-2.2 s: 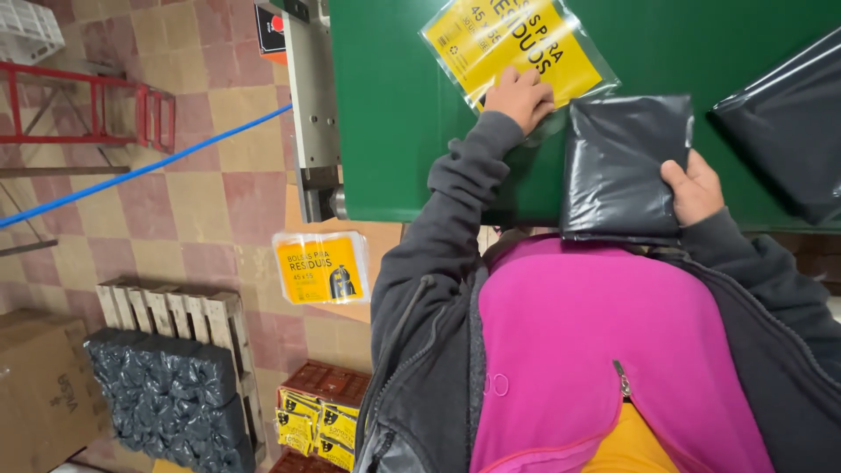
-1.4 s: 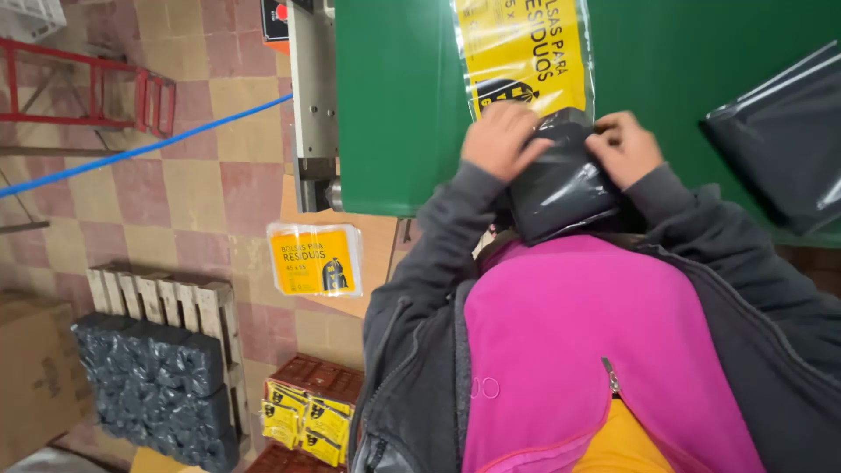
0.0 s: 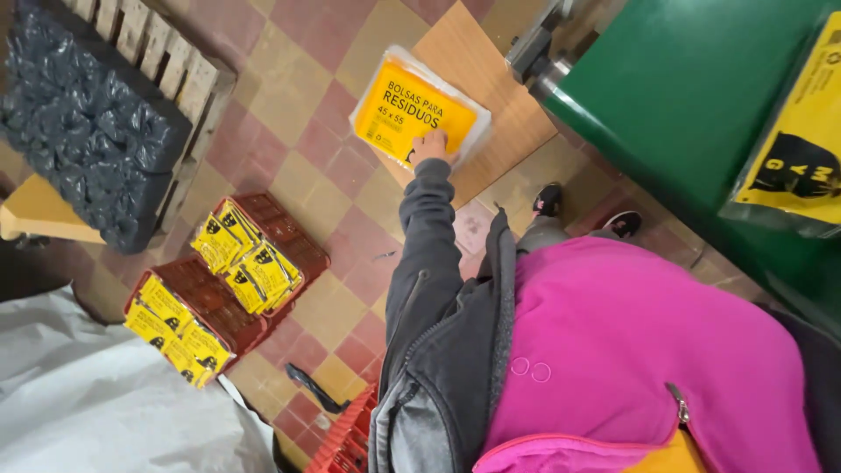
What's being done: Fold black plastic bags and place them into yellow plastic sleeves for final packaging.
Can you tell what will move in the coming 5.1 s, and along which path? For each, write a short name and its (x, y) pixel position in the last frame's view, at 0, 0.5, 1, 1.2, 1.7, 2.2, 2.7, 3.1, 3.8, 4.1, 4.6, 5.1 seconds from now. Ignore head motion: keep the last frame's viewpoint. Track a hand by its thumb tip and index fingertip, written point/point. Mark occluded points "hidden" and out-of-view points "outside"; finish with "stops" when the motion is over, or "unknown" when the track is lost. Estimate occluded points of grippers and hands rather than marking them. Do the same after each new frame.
yellow printed plastic sleeve: (415, 114) (406, 117) outside outside outside outside outside outside outside outside outside outside
left hand: (460, 150)/(447, 140) (433, 118)/(432, 119) outside outside outside outside outside (799, 354)/(801, 344) outside outside outside outside

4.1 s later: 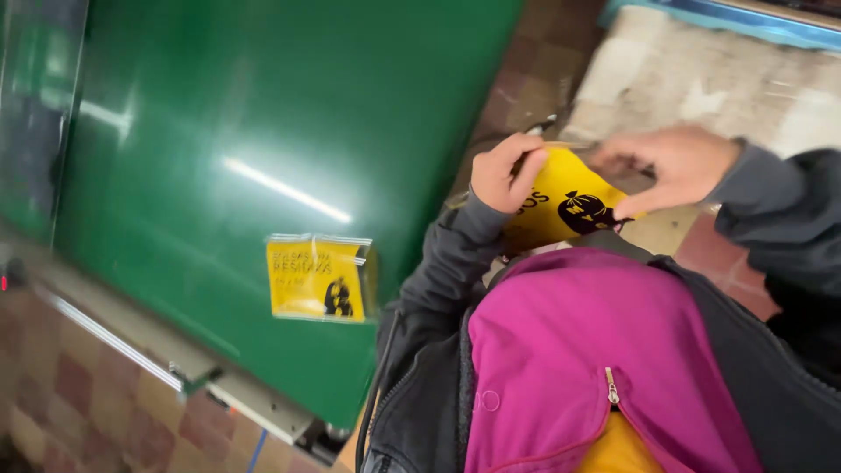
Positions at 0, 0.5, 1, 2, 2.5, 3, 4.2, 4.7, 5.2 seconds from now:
yellow printed plastic sleeve: (319, 279) (319, 279) (319, 279) (319, 279) (315, 248) (338, 240) (673, 108) (652, 126) (792, 44)
yellow printed plastic sleeve: (565, 197) (737, 99) (750, 71) (750, 47) (750, 47) (750, 47) (707, 74) (694, 68) hidden
light blue heat sealer: (736, 20) (736, 20) (736, 20) (742, 21) outside outside outside stops
left hand: (547, 156)/(547, 148) (696, 30)/(684, 38) (696, 10)/(672, 25) (649, 24)/(632, 39) (347, 218)/(345, 216) (365, 209)/(361, 215) (613, 78)/(615, 79) (596, 100)/(601, 99) (704, 21)/(706, 23)
right hand: (615, 203)/(596, 161) (821, 50)/(810, 58) (831, 9)/outside (819, 5)/(822, 11) unknown

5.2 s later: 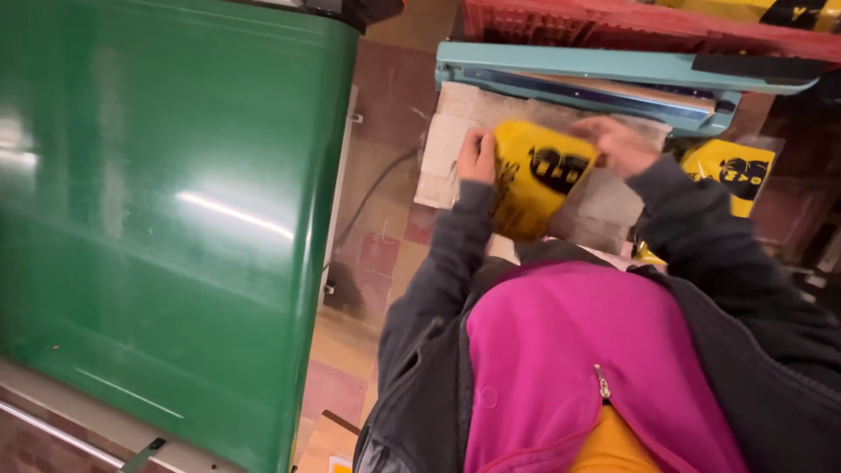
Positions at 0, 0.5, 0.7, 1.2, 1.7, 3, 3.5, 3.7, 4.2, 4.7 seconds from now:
yellow printed plastic sleeve: (539, 173) (549, 154) (548, 153) (543, 146) (539, 155) (534, 152) (527, 162) (555, 194) outside outside
light blue heat sealer: (602, 79) (602, 79) (602, 79) (576, 74) (565, 89) (574, 82) (578, 80) (585, 85) stops
left hand: (489, 136)/(492, 135) (503, 98)/(496, 106) (505, 92)/(497, 105) (494, 87)/(485, 102) (494, 106)/(481, 112) (516, 180)/(493, 148) (507, 176)/(510, 167) (526, 198)/(533, 188) outside (828, 46)/(811, 45)
right hand: (598, 134)/(579, 123) (599, 96)/(614, 93) (597, 103)/(607, 104) (588, 65)/(597, 56) (580, 90)/(590, 79) (604, 87)/(612, 80) (563, 138)/(588, 84) (588, 181)/(600, 134) outside outside

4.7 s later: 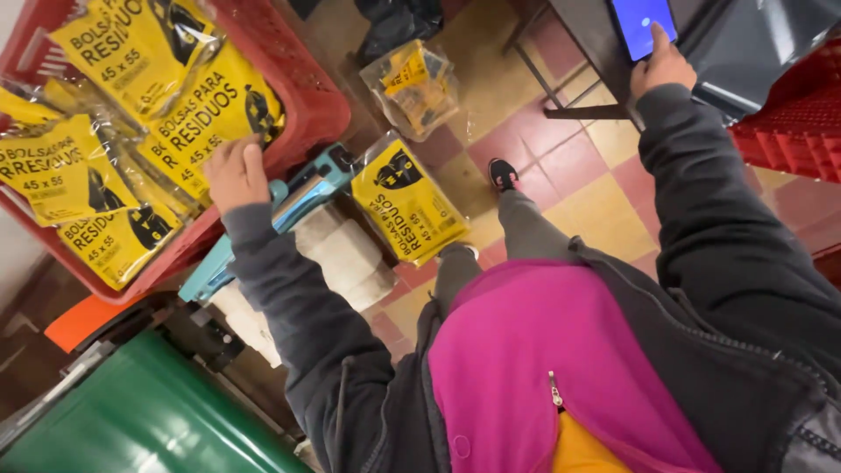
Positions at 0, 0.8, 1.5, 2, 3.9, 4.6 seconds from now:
left hand: (254, 149)/(260, 142) (318, 311)/(321, 307) (297, 448)/(305, 412) outside/(345, 462) outside outside
right hand: (644, 62)/(658, 20) (549, 125)/(546, 119) (427, 270)/(425, 264) (268, 339)/(273, 324) outside outside

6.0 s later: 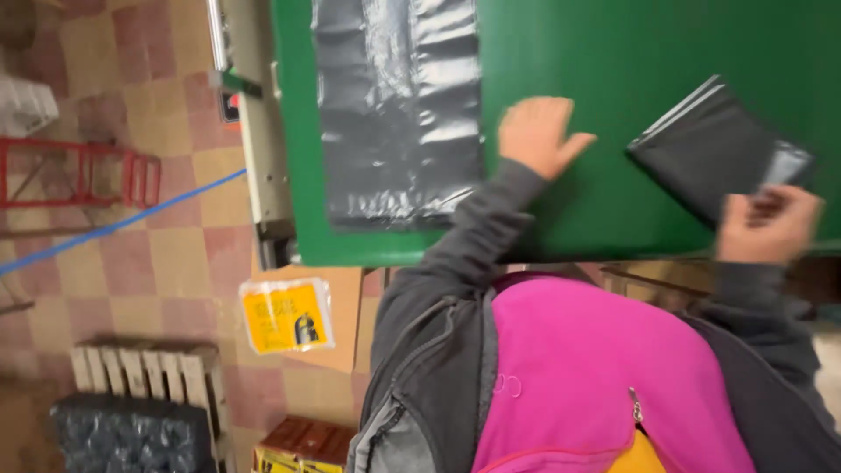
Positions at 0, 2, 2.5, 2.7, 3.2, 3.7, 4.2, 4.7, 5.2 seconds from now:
black plastic bag: (720, 155) hidden (675, 162) stops
black plastic bag: (398, 105) (460, 111) (462, 140) (451, 143) (514, 161) (521, 154) (502, 158) (520, 167) (537, 175)
yellow printed plastic sleeve: (286, 315) (286, 315) (286, 315) (286, 315) (286, 315) (286, 315) (286, 315) (295, 304) (283, 276)
left hand: (587, 133)/(559, 101) (368, 113)/(361, 123) (344, 120)/(344, 118) (376, 214)/(365, 184) (447, 156)/(458, 175) (453, 127)/(430, 133) (358, 253)/(348, 250) (321, 311)/(316, 315) (308, 284)/(308, 276)

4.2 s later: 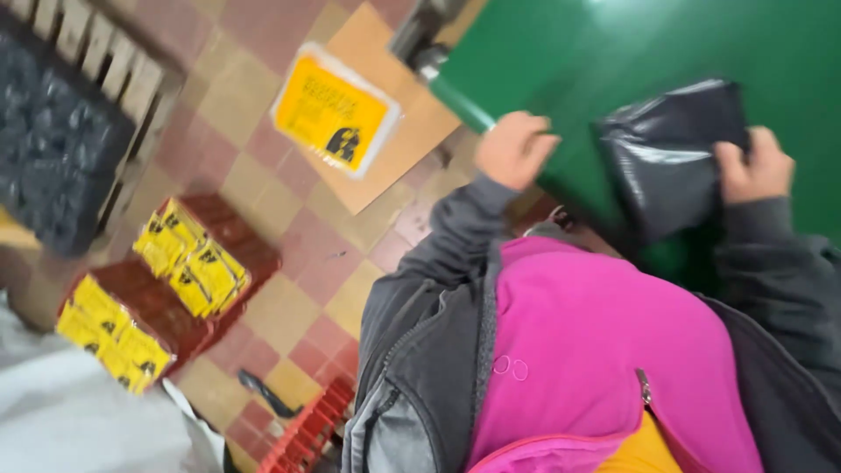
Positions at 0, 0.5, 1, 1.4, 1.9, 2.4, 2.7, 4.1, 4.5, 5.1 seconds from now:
black plastic bag: (673, 158) (672, 177) (671, 196) (678, 279) (641, 212) (644, 196) (631, 192) hidden hidden hidden
yellow printed plastic sleeve: (334, 112) (338, 111) (383, 77) (655, 82) (652, 64) (646, 63) (630, 58) (654, 132) stops
yellow printed plastic sleeve: hidden hidden (330, 116) (330, 116) (330, 116) (330, 116) (330, 116) (315, 103) (306, 97) outside
left hand: (553, 137)/(543, 124) (377, 143)/(369, 142) (431, 114)/(435, 105) (657, 157)/(658, 139) (680, 156)/(685, 134) (646, 158)/(642, 141) (586, 139)/(574, 131) (362, 137)/(348, 124) (336, 111)/(336, 112) (796, 194)/(798, 187)

